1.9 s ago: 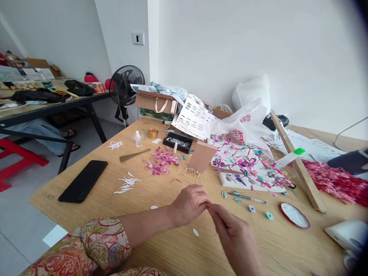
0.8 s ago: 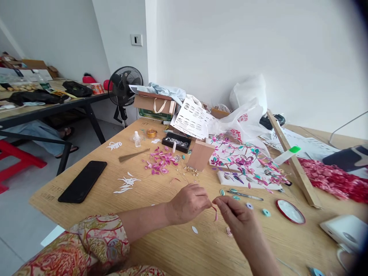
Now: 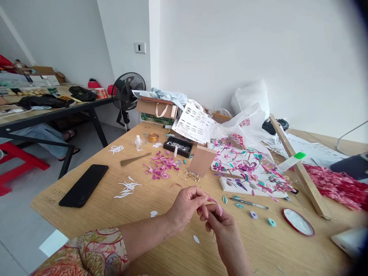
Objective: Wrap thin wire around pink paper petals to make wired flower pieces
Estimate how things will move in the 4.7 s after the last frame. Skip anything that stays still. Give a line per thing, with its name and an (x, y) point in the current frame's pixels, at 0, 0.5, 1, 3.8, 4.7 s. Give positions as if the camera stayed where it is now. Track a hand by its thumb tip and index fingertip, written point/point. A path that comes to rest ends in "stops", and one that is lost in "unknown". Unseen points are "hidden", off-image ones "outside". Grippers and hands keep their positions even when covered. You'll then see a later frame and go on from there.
pink petal piece on thin wire: (217, 205) (214, 200) (206, 191) (200, 181) (206, 190)
left hand: (208, 196)/(209, 201) (208, 192)/(206, 197) (202, 186)/(201, 191) (193, 176)/(194, 180) (198, 183)/(199, 187)
right hand: (203, 208)/(203, 215) (207, 203)/(206, 205) (213, 215)/(215, 205) (200, 223)/(192, 205) (197, 192)/(197, 185)

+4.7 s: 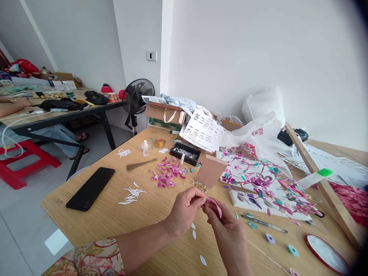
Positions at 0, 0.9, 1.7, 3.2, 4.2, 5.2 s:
pink petal piece on thin wire: (216, 206) (220, 212) (213, 209) (221, 219) (226, 242) (219, 235)
left hand: (207, 198)/(209, 202) (210, 205)/(212, 208) (203, 205)/(206, 210) (211, 214)/(210, 216) (216, 231)/(214, 235) (213, 228)/(213, 235)
right hand: (206, 207)/(206, 199) (212, 207)/(209, 211) (209, 220)/(205, 224) (211, 223)/(210, 236) (223, 222)/(221, 231) (229, 249)/(224, 255)

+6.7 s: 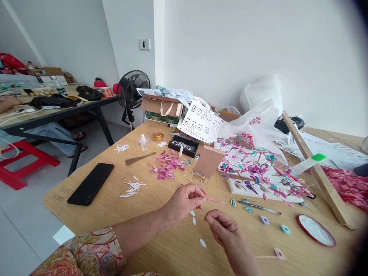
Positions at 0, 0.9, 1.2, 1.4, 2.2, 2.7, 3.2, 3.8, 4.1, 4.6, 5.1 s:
pink petal piece on thin wire: (213, 200) (233, 211) (233, 211) (229, 209) (227, 204) (227, 205) (226, 207) (226, 207) (224, 207) stops
left hand: (209, 201)/(206, 202) (214, 206)/(221, 209) (211, 208)/(225, 211) (217, 206)/(227, 208) (229, 204)/(225, 208) (228, 208)/(224, 212) (225, 210)/(222, 213) (224, 212)/(222, 212) (226, 211)/(220, 210) (220, 210)/(220, 210) (220, 211)/(219, 209)
right hand: (207, 215)/(207, 224) (246, 214)/(242, 211) (239, 211)/(236, 212) (227, 215)/(227, 219) (224, 206)/(224, 207) (227, 207)/(226, 204) (225, 208)/(225, 207) (224, 207)/(224, 210) stops

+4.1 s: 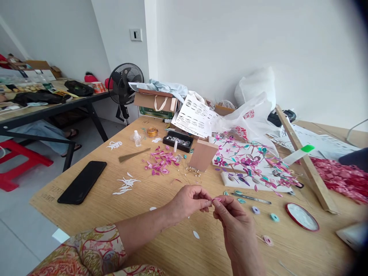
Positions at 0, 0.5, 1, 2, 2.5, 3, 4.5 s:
pink petal piece on thin wire: (216, 199) (216, 199) (214, 198) (214, 199) (212, 200) (209, 196) (213, 210)
left hand: (217, 203)/(212, 203) (211, 203)/(211, 203) (212, 203)/(210, 201) (212, 204)/(210, 205) (214, 201)/(208, 205) (210, 197)/(205, 202) (213, 213)/(207, 213)
right hand: (214, 200)/(215, 202) (214, 200)/(215, 202) (213, 199)/(215, 201) (214, 200)/(216, 201) (213, 200)/(212, 203) (213, 202)/(209, 198) (207, 201)/(206, 207)

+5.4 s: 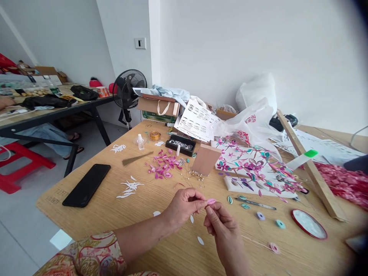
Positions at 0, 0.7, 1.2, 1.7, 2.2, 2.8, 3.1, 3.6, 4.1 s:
pink petal piece on thin wire: (210, 202) (209, 201) (210, 203) (208, 203) (207, 201) (202, 203) (212, 216) (203, 195) (202, 202)
left hand: (213, 201)/(207, 206) (208, 201)/(206, 205) (204, 204)/(208, 207) (203, 204)/(205, 208) (202, 201)/(204, 204) (201, 203)/(201, 209) (206, 214)/(206, 217) (197, 196)/(200, 201) (199, 200)/(201, 205)
right hand: (208, 207)/(205, 210) (208, 203)/(207, 204) (209, 205)/(209, 206) (207, 205)/(206, 205) (206, 205)/(203, 203) (200, 210)/(196, 215) (206, 203)/(207, 211) (193, 206)/(191, 213) (197, 209)/(194, 215)

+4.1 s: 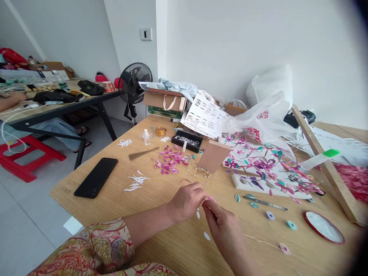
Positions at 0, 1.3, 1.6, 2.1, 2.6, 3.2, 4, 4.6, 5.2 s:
pink petal piece on thin wire: (210, 199) (211, 187) (216, 193) (230, 203) (231, 204) (218, 201) (226, 199) (221, 190) (219, 188)
left hand: (206, 197)/(209, 202) (206, 187)/(207, 190) (208, 190)/(212, 192) (220, 202)/(225, 203) (224, 202)/(226, 204) (217, 201)/(217, 207) (220, 197)/(220, 203) (212, 191)/(215, 196) (211, 190)/(214, 194)
right hand: (205, 206)/(202, 211) (237, 213)/(238, 203) (211, 199)/(214, 191) (224, 206)/(225, 204) (225, 208)/(225, 210) (220, 204)/(216, 208) (218, 198)/(219, 209) (208, 204)/(205, 212) (222, 214)/(221, 206)

